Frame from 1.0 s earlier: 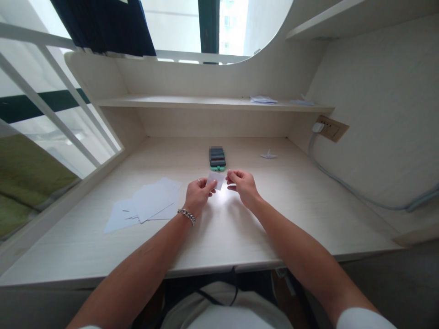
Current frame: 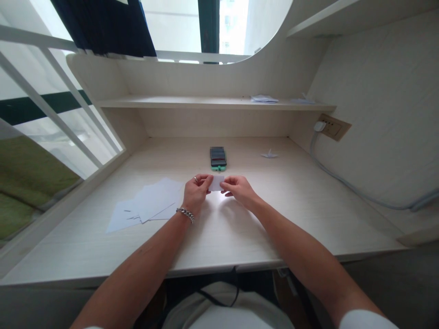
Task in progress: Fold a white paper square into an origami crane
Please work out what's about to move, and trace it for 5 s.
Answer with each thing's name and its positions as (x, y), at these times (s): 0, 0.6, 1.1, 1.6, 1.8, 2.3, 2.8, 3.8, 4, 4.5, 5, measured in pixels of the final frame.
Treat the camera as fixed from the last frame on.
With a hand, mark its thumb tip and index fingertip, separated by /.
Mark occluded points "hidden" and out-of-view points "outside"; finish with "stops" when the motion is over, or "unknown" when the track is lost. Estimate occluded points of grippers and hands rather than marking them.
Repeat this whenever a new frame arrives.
small folded white paper: (217, 184) (220, 186) (217, 187) (220, 192) (227, 184) (217, 181) (217, 180) (220, 193) (212, 185) (216, 178) (220, 185)
left hand: (215, 175)/(211, 179) (221, 182)/(217, 182) (218, 179)/(214, 181) (223, 184)/(218, 187) (215, 179)/(211, 182) (221, 182)/(218, 184) (220, 181)/(216, 182) (223, 183)/(219, 186) (213, 175)/(209, 178) (221, 183)/(216, 181) (221, 183)/(218, 181)
right hand: (217, 183)/(221, 185) (223, 181)/(225, 183) (222, 181)/(223, 183) (224, 183)/(225, 186) (232, 177)/(233, 179) (221, 183)/(224, 188) (222, 184)/(224, 188) (223, 185)/(223, 188) (224, 190)/(221, 192) (223, 181)/(224, 185) (222, 184)/(224, 185)

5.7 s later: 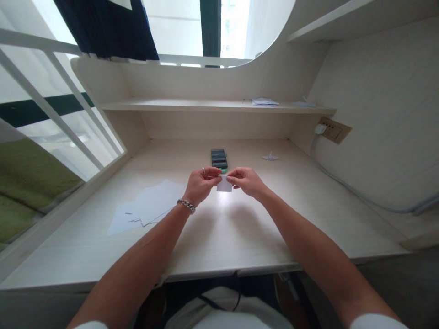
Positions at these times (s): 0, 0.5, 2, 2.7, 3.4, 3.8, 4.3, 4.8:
small folded white paper: (224, 184) (230, 183) (226, 185) (226, 190) (226, 193) stops
left hand: (225, 178)/(222, 173) (230, 186)/(227, 186) (226, 186)/(222, 184) (228, 188)/(222, 183) (226, 190)/(223, 187) (224, 188)/(221, 187) (222, 189)/(221, 187) (224, 192)/(223, 189)
right hand: (224, 180)/(227, 180) (231, 179)/(233, 180) (227, 184)/(228, 183) (226, 186)/(228, 184) (227, 190)/(225, 185) (227, 189)/(225, 184) (228, 192)/(225, 185) (226, 191)/(226, 189)

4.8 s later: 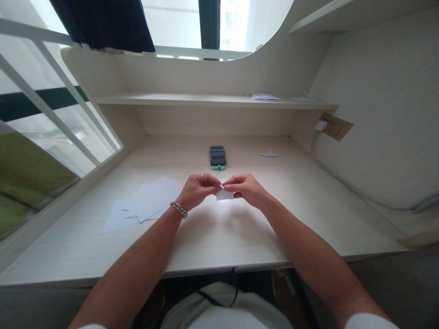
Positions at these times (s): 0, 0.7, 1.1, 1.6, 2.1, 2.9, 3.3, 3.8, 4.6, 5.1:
left hand: (222, 189)/(221, 186) (219, 178)/(219, 173) (223, 181)/(219, 176) (218, 179)/(218, 170) (223, 181)/(218, 173) (222, 180)/(217, 172) (226, 181)/(221, 183) (226, 182)/(221, 184) stops

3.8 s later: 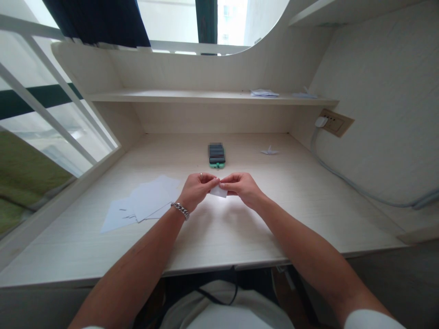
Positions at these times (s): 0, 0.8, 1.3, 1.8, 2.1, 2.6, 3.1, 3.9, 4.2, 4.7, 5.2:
small folded white paper: (219, 189) (218, 188) (217, 190) (218, 190) (217, 190) (214, 187) (214, 186) (216, 187) (220, 191) (210, 180) (223, 192)
left hand: (224, 180)/(220, 183) (223, 182)/(218, 185) (221, 180)/(217, 185) (220, 180)/(217, 186) (220, 178)/(216, 185) (217, 175)/(212, 182) (217, 174)/(213, 181) (220, 177)/(216, 180) (224, 181)/(220, 184) (211, 168)/(206, 172) (219, 189)/(218, 193)

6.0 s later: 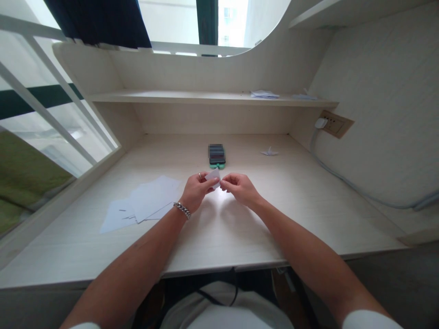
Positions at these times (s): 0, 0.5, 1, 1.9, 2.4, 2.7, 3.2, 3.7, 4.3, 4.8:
small folded white paper: (213, 178) (220, 183) (220, 185) (219, 185) (220, 186) (220, 185) (220, 186) (221, 189) (220, 193) (219, 185)
left hand: (221, 179)/(216, 179) (227, 186)/(223, 184) (221, 182)/(217, 180) (223, 182)/(221, 179) (224, 182)/(223, 183) (223, 182)/(223, 183) (224, 183)/(223, 185) (225, 186)/(224, 187) (225, 190)/(225, 190) (216, 178)/(219, 173)

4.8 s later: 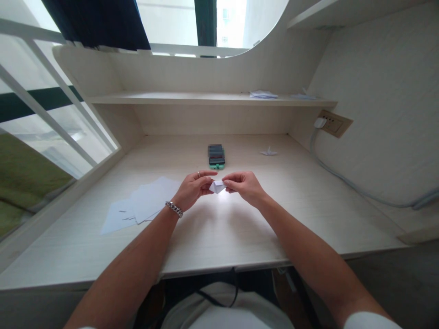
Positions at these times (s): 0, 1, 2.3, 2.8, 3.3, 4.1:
left hand: (215, 179)/(218, 174) (223, 186)/(219, 175) (217, 180)/(212, 173) stops

